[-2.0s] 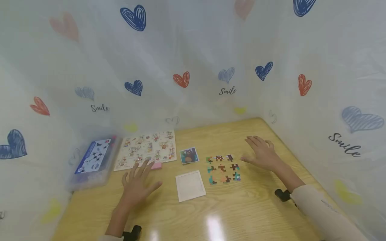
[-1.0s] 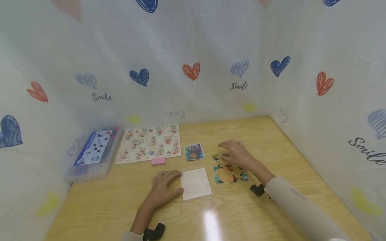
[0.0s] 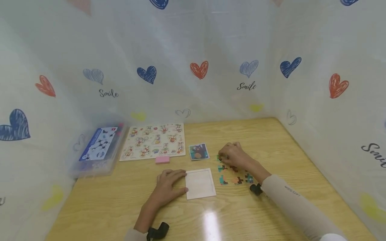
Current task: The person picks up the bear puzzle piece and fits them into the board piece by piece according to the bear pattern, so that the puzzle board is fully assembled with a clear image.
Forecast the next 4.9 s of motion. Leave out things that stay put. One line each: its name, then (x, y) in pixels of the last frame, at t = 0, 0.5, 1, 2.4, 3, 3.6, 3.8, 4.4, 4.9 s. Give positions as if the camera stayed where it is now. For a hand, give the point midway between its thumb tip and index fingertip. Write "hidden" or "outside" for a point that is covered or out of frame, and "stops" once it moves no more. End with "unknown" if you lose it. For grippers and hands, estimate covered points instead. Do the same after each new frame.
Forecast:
green corner puzzle piece: (220, 158) (218, 159) (213, 162) (202, 169) (197, 171) (194, 173) (193, 174) (192, 176) (191, 177)
right hand: (218, 160) (217, 160) (213, 165) (201, 172) (197, 175) (193, 177) (193, 178) stops

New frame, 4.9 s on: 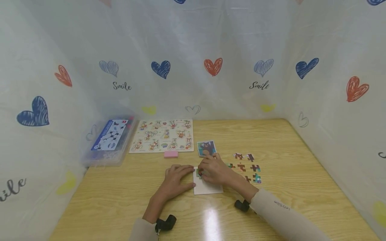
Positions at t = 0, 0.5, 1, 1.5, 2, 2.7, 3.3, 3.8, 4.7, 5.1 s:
bear face puzzle piece: (239, 157) (239, 157) (239, 157) (239, 156) (240, 156) (239, 156) (236, 155) (227, 158) (211, 167) (207, 169)
right hand: (199, 176) (198, 177) (199, 172) (225, 164) (237, 160) (238, 158) (235, 158) (226, 162) (210, 170) (206, 172)

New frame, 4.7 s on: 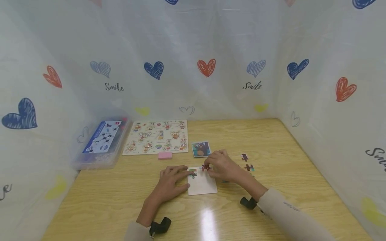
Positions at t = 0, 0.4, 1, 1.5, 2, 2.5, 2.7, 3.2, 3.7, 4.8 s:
bear face puzzle piece: (206, 167) (202, 169) (200, 172) (197, 172) (203, 171) stops
purple corner puzzle piece: (245, 157) (245, 157) (245, 157) (245, 157) (245, 157) (245, 156) (245, 156) (245, 157) (245, 155) (217, 165)
left hand: (189, 180) (189, 180) (189, 180) (191, 178) (199, 176) stops
right hand: (205, 170) (200, 172) (199, 175) (199, 176) (216, 164) (240, 157) (244, 157) (246, 158) (244, 158) (215, 168)

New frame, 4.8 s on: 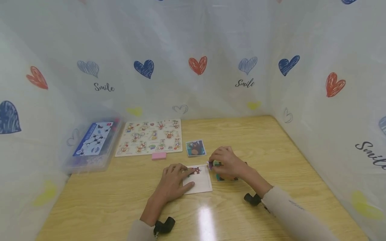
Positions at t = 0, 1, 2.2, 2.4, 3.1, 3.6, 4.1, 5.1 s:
purple corner puzzle piece: (211, 164) (203, 170) stops
teal and brown edge puzzle piece: hidden hidden (218, 165) (217, 165) (210, 168) (197, 174) (193, 175) (188, 176)
right hand: (209, 167) (201, 173) (217, 167) (217, 166) (209, 170) (196, 176) (191, 177) (189, 181)

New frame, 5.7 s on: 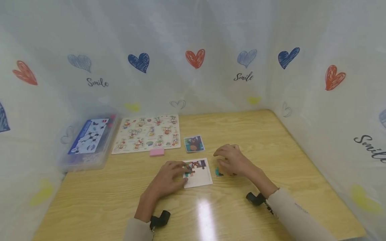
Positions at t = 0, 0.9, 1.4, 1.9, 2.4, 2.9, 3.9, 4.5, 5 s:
brown and orange center puzzle piece: (229, 160) (229, 160) (224, 160) (215, 163) (207, 165) (201, 167) (195, 171) stops
right hand: (214, 160) (228, 164) (223, 163) (214, 166) (205, 168) (199, 171) (193, 174) (193, 176) (219, 158)

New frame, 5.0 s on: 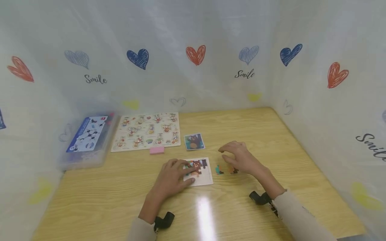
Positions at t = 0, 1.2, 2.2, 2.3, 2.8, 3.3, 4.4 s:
dark brown and blue edge puzzle piece: hidden (242, 158) (225, 157) (223, 157) (219, 160) (215, 162) (206, 166)
right hand: (219, 156) (245, 160) (227, 159) (225, 160) (220, 162) (216, 165) (207, 169)

